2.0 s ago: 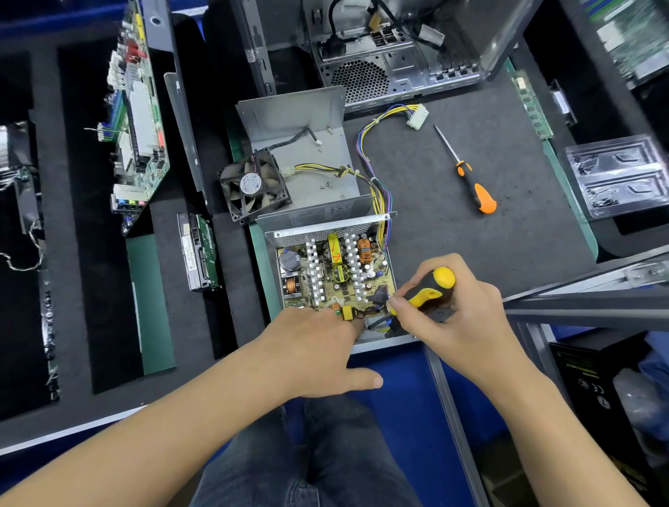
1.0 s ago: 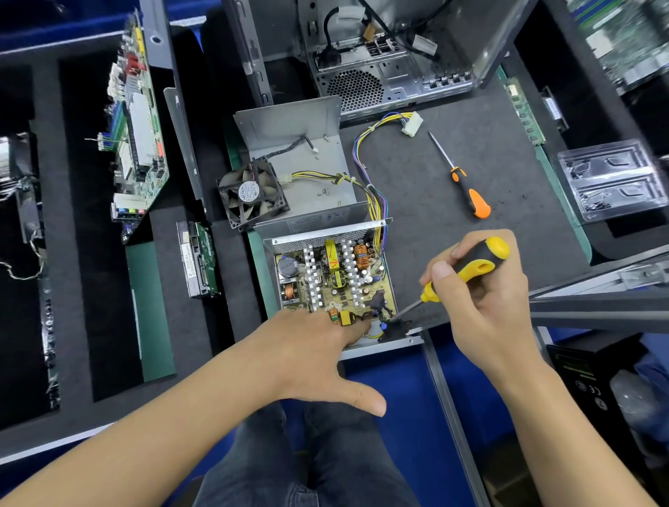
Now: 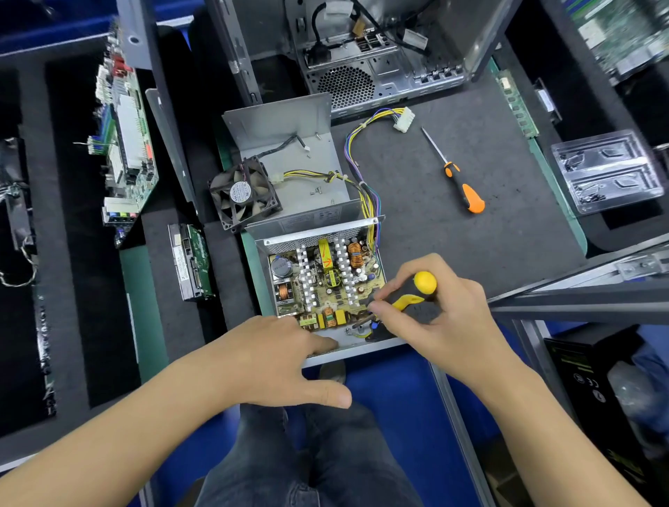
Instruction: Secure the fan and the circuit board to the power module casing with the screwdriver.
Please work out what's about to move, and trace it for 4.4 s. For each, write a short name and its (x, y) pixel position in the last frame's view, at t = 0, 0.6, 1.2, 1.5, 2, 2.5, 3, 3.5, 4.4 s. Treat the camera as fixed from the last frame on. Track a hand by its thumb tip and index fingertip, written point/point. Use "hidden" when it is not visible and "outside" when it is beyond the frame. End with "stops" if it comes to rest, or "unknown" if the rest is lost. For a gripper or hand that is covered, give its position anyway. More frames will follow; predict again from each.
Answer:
yellow and black screwdriver: (401, 302) (389, 302) (391, 290) (395, 276) (389, 272) (389, 273) (374, 284) (393, 274) (432, 285)
left hand: (349, 409)/(346, 338) (342, 401)/(340, 335) (311, 332)/(316, 328) (307, 329)/(309, 312) (309, 312)/(317, 292) (309, 309)/(310, 305) (313, 314)/(313, 312) (335, 330)/(324, 299) (378, 365)/(358, 334)
right hand: (373, 303)/(393, 283) (363, 308)/(380, 287) (374, 287)/(397, 270) (393, 260)/(418, 250) (402, 246)/(419, 242) (391, 252)/(421, 239) (334, 288)/(376, 258) (363, 271)/(410, 255) (408, 277)/(438, 266)

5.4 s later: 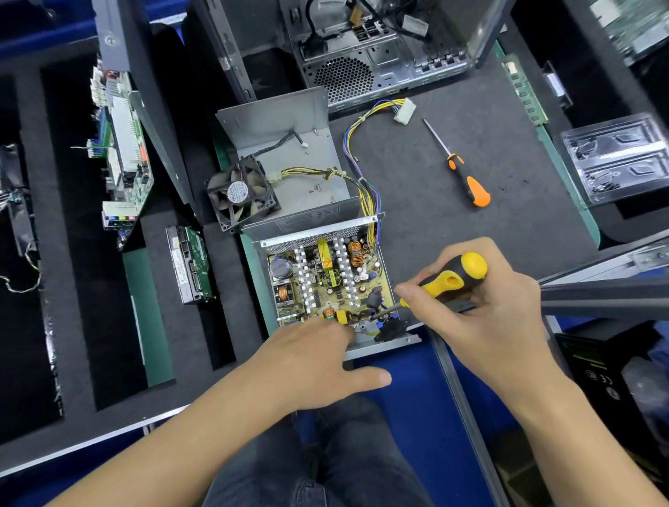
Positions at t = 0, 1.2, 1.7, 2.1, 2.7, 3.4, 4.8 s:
yellow and black screwdriver: (429, 290) (403, 296) (395, 299) (403, 297) (406, 293) (410, 288) (438, 270)
left hand: (390, 373)/(341, 362) (392, 379)/(333, 359) (392, 382)/(332, 363) (392, 382)/(333, 363) (391, 382)/(334, 361) (390, 381)/(335, 359) (332, 318)/(347, 306)
right hand: (402, 284)/(432, 271) (375, 300)/(403, 280) (371, 310)/(393, 284) (379, 296)/(402, 280) (382, 295)/(408, 280) (386, 288)/(412, 277) (441, 242)/(469, 234)

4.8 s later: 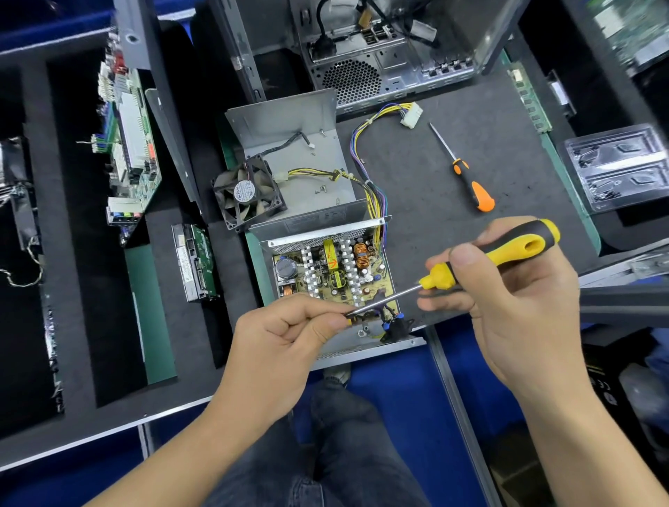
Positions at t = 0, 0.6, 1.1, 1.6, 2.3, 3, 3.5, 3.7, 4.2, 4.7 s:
yellow and black screwdriver: (450, 274) (445, 279) (449, 283) (475, 271) (450, 285) (428, 292) (424, 293) (422, 294) (410, 305) (401, 317)
left hand: (342, 319)/(357, 308) (337, 310)/(345, 281) (336, 330)/(331, 295) (378, 373)/(350, 338) (403, 382)/(354, 353) (396, 388)/(338, 362) (396, 390)/(340, 362) (396, 389)/(339, 362) (398, 389)/(338, 364) (395, 389)/(346, 358)
right hand: (453, 246)/(480, 240) (464, 246)/(476, 261) (476, 248)/(479, 265) (495, 236)/(509, 252) (446, 261)/(477, 268) (404, 288)/(435, 284) (401, 290)/(429, 284) (399, 290)/(427, 284) (379, 309)/(410, 292) (375, 329)/(398, 305)

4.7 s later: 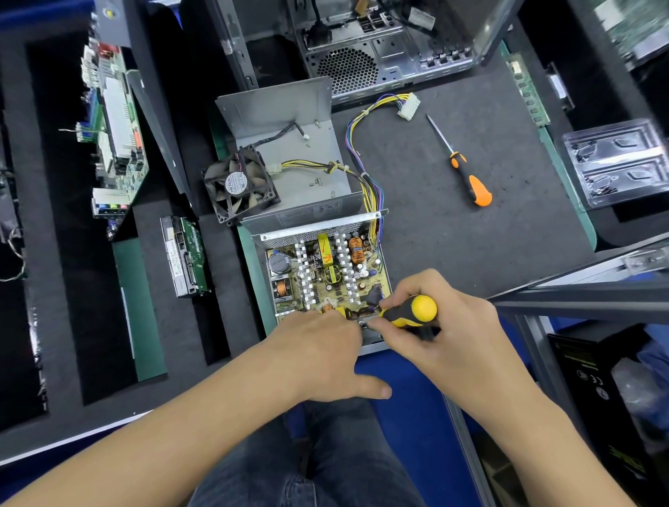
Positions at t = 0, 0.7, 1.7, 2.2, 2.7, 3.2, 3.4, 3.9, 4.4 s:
yellow and black screwdriver: (397, 313) (385, 332) (364, 290) (372, 293) (374, 295) (377, 294) (378, 293) (370, 299) (361, 305)
left hand: (390, 386)/(341, 354) (386, 381)/(337, 360) (332, 325)/(330, 335) (340, 325)/(328, 332) (337, 331)/(330, 304) (234, 315)/(248, 299) (229, 294)/(247, 298) (238, 300)/(249, 290) (245, 303)/(250, 298)
right hand: (371, 325)/(394, 301) (379, 334)/(397, 337) (367, 293)/(367, 277) (380, 281)/(369, 273) (368, 280)/(394, 275) (387, 286)/(368, 281) (376, 298)/(371, 272) (407, 282)/(378, 278) (365, 311)/(362, 291)

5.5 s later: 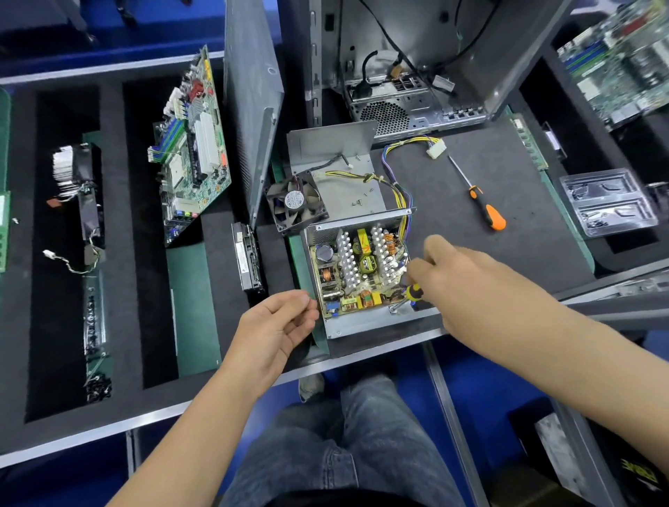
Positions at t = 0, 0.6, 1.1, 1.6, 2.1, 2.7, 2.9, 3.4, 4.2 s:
yellow and black screwdriver: (414, 292) (390, 277) (383, 283) (372, 275) (374, 271) (368, 304) (367, 304) (359, 307) (345, 322)
left hand: (304, 298)/(310, 295) (303, 301)/(312, 291) (304, 298)/(309, 287) (298, 293)/(303, 283) (313, 298)/(314, 284) (348, 357)/(325, 307) (344, 351)/(325, 303) (346, 342)/(326, 298) (335, 335)/(326, 305)
right hand: (450, 291)/(423, 281) (410, 270)/(413, 277) (403, 273)/(403, 280) (388, 264)/(385, 271) (381, 252)/(376, 266) (345, 307)/(362, 302) (344, 309)/(359, 303) (337, 309)/(352, 302) (328, 322)/(343, 315)

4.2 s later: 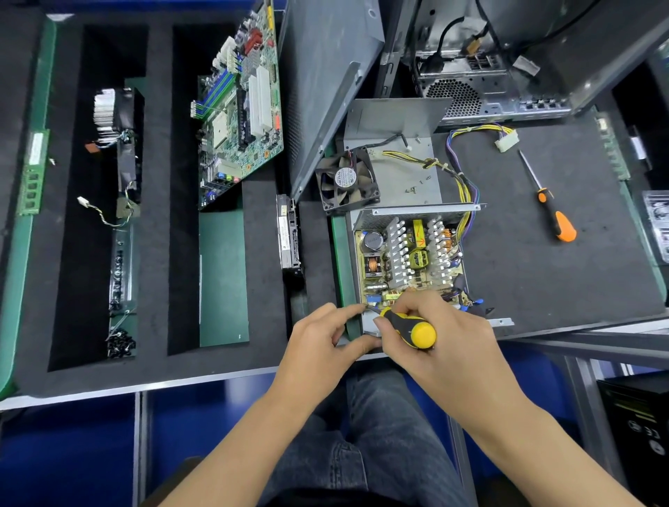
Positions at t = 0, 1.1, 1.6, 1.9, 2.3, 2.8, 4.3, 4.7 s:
yellow and black screwdriver: (399, 323) (401, 334) (412, 312) (408, 291) (402, 294) (394, 298) (390, 294) (389, 294)
left hand: (374, 331)/(368, 298) (368, 331)/(369, 297) (375, 332)/(369, 297) (378, 332)/(369, 295) (378, 331)/(362, 314) (378, 336)/(367, 292) (382, 334)/(367, 277) (382, 333)/(372, 290)
right hand: (382, 321)/(395, 313) (379, 332)/(396, 321) (387, 314)/(406, 304) (393, 290)/(408, 282) (391, 308)/(404, 315) (400, 300)/(401, 295) (398, 292)/(393, 276) (389, 287)/(408, 281)

